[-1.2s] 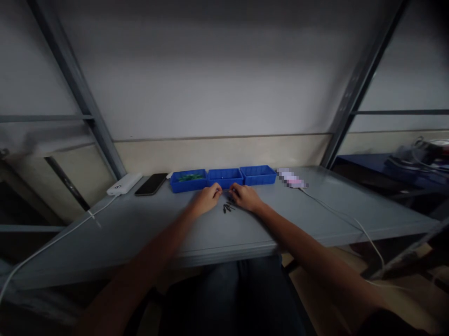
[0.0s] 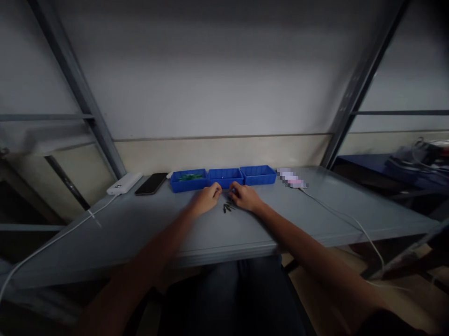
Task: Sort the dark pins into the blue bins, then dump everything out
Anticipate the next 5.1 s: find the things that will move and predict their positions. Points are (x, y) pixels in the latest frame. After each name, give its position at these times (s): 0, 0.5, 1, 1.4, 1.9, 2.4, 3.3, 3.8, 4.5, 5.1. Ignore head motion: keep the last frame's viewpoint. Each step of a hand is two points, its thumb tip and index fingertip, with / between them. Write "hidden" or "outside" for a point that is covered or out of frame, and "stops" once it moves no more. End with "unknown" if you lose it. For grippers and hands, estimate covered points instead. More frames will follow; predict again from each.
dark pin with thin metal shaft: (225, 190) (225, 191) (226, 190) (226, 191) (226, 190) (243, 177) (256, 175) (256, 175) (255, 175) hidden
left hand: (220, 192)/(222, 192) (220, 191)/(222, 192) (220, 191)/(223, 192) (220, 192)/(222, 192) (220, 191)/(222, 192) (224, 197)/(226, 198) (229, 202)/(230, 201) stops
right hand: (232, 194)/(230, 189) (231, 193)/(230, 191) (230, 192)/(231, 194) (231, 192)/(230, 191) (231, 192)/(230, 191) (245, 182)/(243, 181) (258, 175)/(256, 174) (257, 175)/(255, 174) (256, 176)/(255, 175) (253, 180)/(253, 177)

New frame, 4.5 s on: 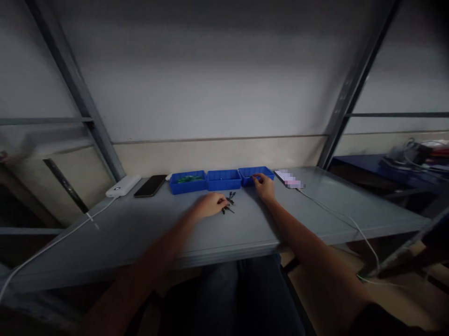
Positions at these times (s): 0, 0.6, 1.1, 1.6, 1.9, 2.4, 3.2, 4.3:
right hand: (254, 177)/(253, 176) (252, 181)/(251, 178) (254, 194)/(252, 193) (257, 171)/(256, 171) (256, 173)/(257, 172) (251, 177)/(250, 177) (254, 182)/(258, 172) (241, 190)/(241, 192)

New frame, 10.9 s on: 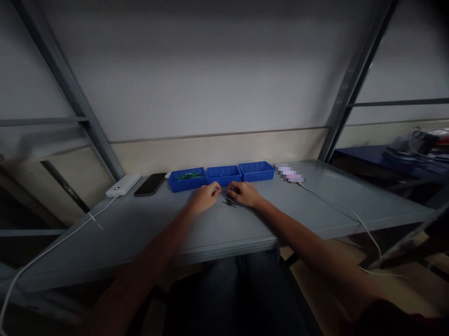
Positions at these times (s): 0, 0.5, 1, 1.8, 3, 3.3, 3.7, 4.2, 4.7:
dark pin with thin metal shaft: hidden hidden hidden (221, 200) (220, 182) stops
left hand: (220, 191)/(220, 192) (221, 191)/(221, 191) (220, 191)/(221, 193) (224, 202)/(224, 204) (217, 181)/(218, 185) (218, 181)/(219, 186) (221, 186)/(220, 187) stops
right hand: (229, 192)/(229, 191) (230, 190)/(229, 192) (230, 191)/(229, 190) (254, 172)/(254, 172) (228, 184)/(226, 184) stops

